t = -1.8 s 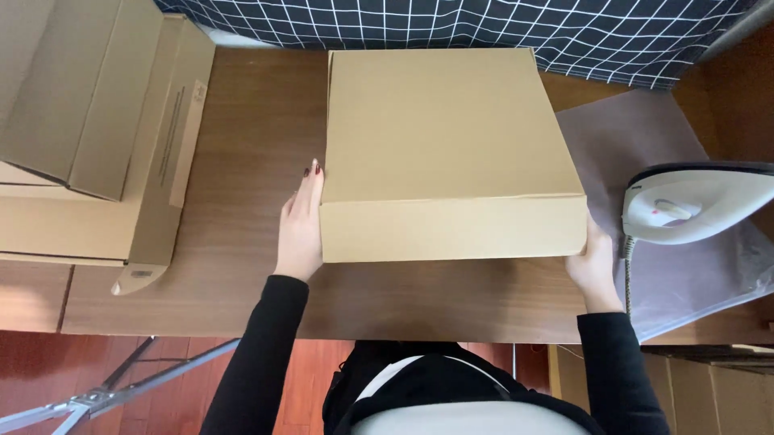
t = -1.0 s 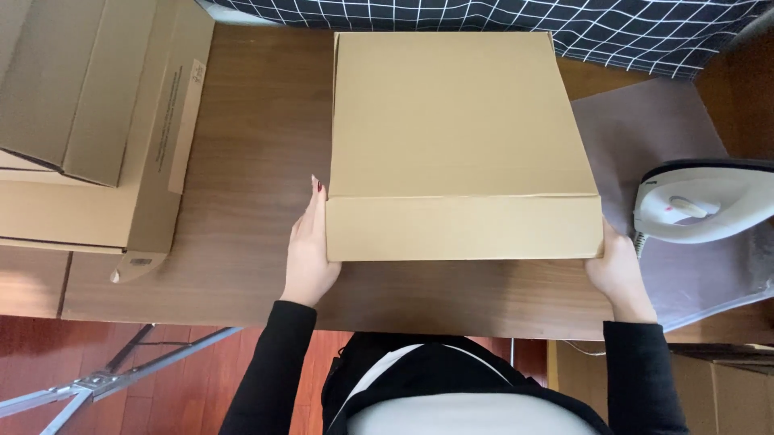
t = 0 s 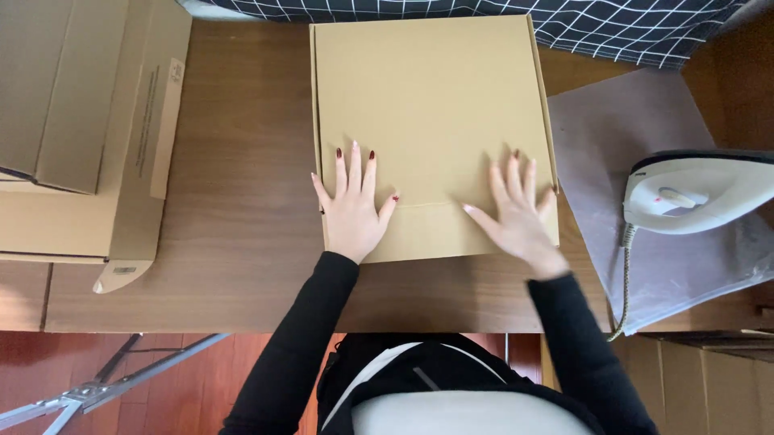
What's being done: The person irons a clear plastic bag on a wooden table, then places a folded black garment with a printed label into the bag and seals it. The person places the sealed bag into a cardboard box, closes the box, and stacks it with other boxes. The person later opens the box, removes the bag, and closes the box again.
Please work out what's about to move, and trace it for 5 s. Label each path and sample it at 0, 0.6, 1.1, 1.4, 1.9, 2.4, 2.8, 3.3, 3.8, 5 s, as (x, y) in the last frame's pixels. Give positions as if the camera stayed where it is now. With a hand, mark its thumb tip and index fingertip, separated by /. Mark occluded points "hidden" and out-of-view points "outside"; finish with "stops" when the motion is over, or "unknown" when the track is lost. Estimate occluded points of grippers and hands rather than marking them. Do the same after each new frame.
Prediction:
brown cardboard mailer box: (432, 137) (429, 148) (458, 57) (460, 20) (454, 4) (460, 12) (446, 30) (446, 34) (436, 161) (431, 167)
left hand: (395, 194)/(373, 155) (342, 195)/(315, 175) (232, 24)/(254, 2) outside outside outside outside outside (315, 212)/(259, 161) (408, 193)/(393, 151)
right hand: (463, 207)/(493, 166) (534, 181)/(551, 174) outside/(707, 17) outside outside outside outside outside (549, 216)/(657, 160) (449, 195)/(465, 152)

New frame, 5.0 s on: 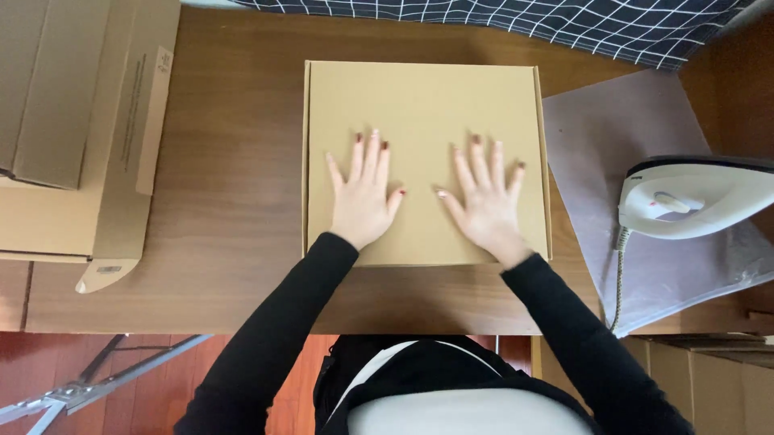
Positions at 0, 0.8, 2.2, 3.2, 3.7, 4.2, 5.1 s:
brown cardboard mailer box: (423, 163) (427, 169) (628, 410) outside outside outside outside
left hand: (400, 190)/(385, 146) (338, 187)/(312, 158) (501, 313)/(538, 252) outside outside outside outside
right hand: (441, 192)/(459, 149) (521, 200)/(541, 173) outside outside outside outside outside

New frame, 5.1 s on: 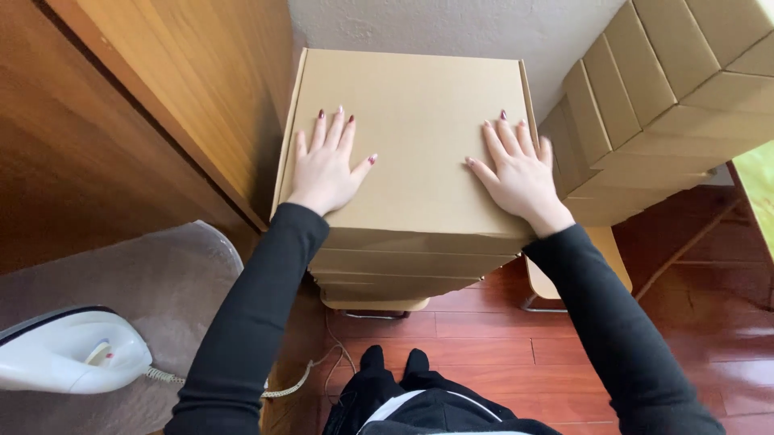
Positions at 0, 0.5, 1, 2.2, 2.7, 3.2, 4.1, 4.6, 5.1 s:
brown cardboard mailer box: (409, 147) (412, 154) (413, 153) (423, 189) (430, 266) outside outside outside outside
left hand: (374, 158)/(353, 122) (378, 191)/(353, 153) (316, 161)/(282, 141) (296, 206)/(298, 182) outside/(231, 376) outside outside outside outside
right hand: (469, 160)/(484, 125) (446, 201)/(457, 158) (509, 166)/(538, 144) (552, 205)/(547, 202) (553, 185)/(548, 181) (379, 248)/(364, 226) outside outside outside

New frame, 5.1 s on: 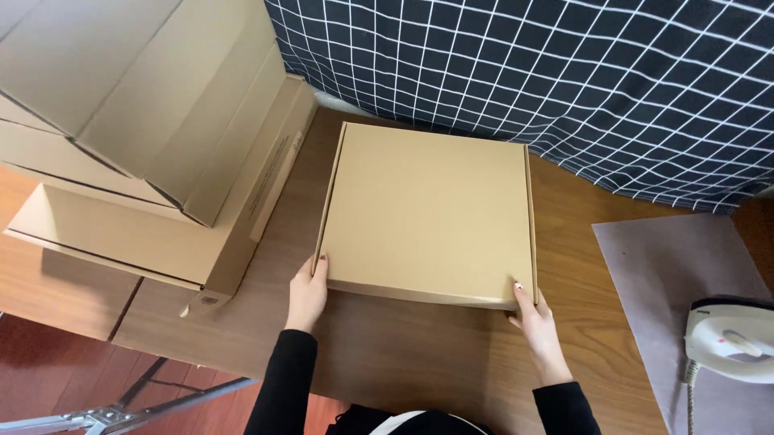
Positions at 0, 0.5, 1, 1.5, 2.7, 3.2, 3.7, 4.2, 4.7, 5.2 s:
brown cardboard mailer box: (431, 215) (432, 216) (436, 233) (449, 213) (438, 165) (435, 168) (389, 167) stops
black garment in clear plastic bag: hidden hidden hidden (429, 219) (429, 219) (429, 219) (429, 219) (427, 218) (389, 216) (378, 216)
left hand: (327, 255)/(325, 252) (324, 251)/(331, 249) (327, 272)/(322, 314) (340, 195)/(296, 161) (319, 60)/(300, 69) (334, 64)/(306, 20) (378, 183)/(371, 175) (375, 202)/(354, 201) (338, 201)/(320, 201) (332, 200)/(312, 200)
right hand: (510, 278)/(531, 281) (529, 285)/(524, 277) (528, 317)/(526, 315) (577, 243)/(608, 202) (604, 99)/(617, 126) (598, 85)/(614, 52) (493, 205)/(504, 184) (474, 227)/(503, 211) (431, 214)/(441, 216) (415, 221)/(423, 218)

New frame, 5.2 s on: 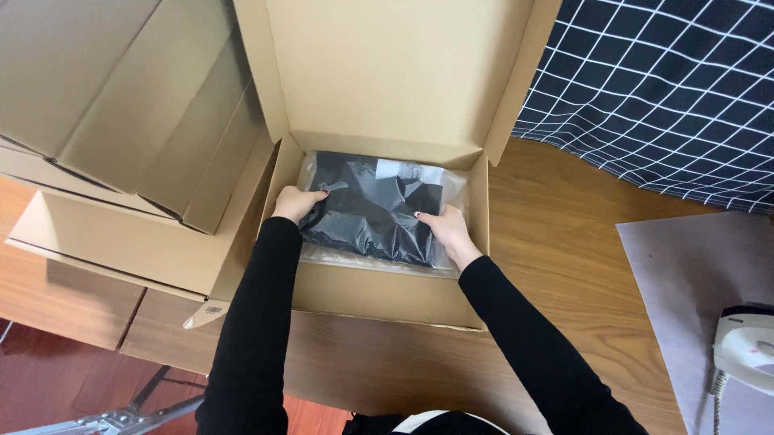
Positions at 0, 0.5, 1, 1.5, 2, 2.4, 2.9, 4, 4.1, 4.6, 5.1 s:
brown cardboard mailer box: (381, 157) (381, 157) (381, 157) (381, 157) (381, 157) (381, 157) (381, 157) (407, 176) (405, 185) (389, 197) (395, 193)
black garment in clear plastic bag: (375, 213) (377, 204) (578, 213) (644, 293) (629, 293) (616, 287) (596, 295) stops
left hand: (327, 196)/(307, 195) (326, 187)/(317, 189) (463, 209)/(447, 213) (588, 277)/(567, 274) (580, 285)/(571, 240) (583, 296)/(575, 253) (383, 42)/outside (282, 143)/(278, 151) (281, 170)/(278, 181) (258, 161)/(249, 178) (266, 161)/(264, 169)
right hand: (415, 216)/(423, 213) (418, 207)/(426, 196) (648, 257)/(678, 232) (694, 319)/(704, 310) (653, 288)/(715, 272) (608, 279)/(638, 260) (595, 102)/(644, 59) (572, 167)/(581, 196) (573, 189)/(563, 200) (540, 170)/(547, 193) (533, 181)/(535, 197)

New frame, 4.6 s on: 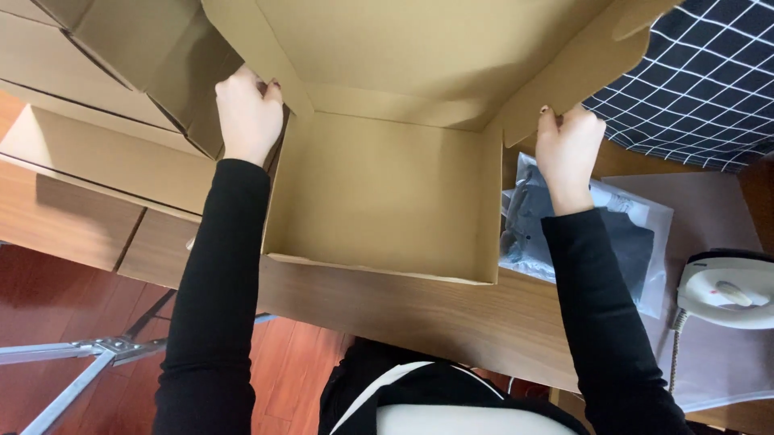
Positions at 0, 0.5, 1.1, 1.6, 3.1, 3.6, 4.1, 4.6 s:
brown cardboard mailer box: (397, 135) (403, 132) (407, 144) (399, 159) (396, 171) (427, 91) stops
left hand: (271, 82)/(262, 99) (279, 82)/(276, 91) (283, 164)/(275, 149) (267, 215)/(266, 206) (312, 222)/(285, 202) (234, 37)/(252, 22) outside/(217, 54) outside/(233, 71)
right hand: (549, 108)/(554, 131) (541, 119)/(541, 136) (529, 190)/(586, 141) (510, 223)/(533, 188) (471, 222)/(514, 190) (705, 71)/(670, 37) (644, 21)/(637, 79) (645, 31)/(647, 89)

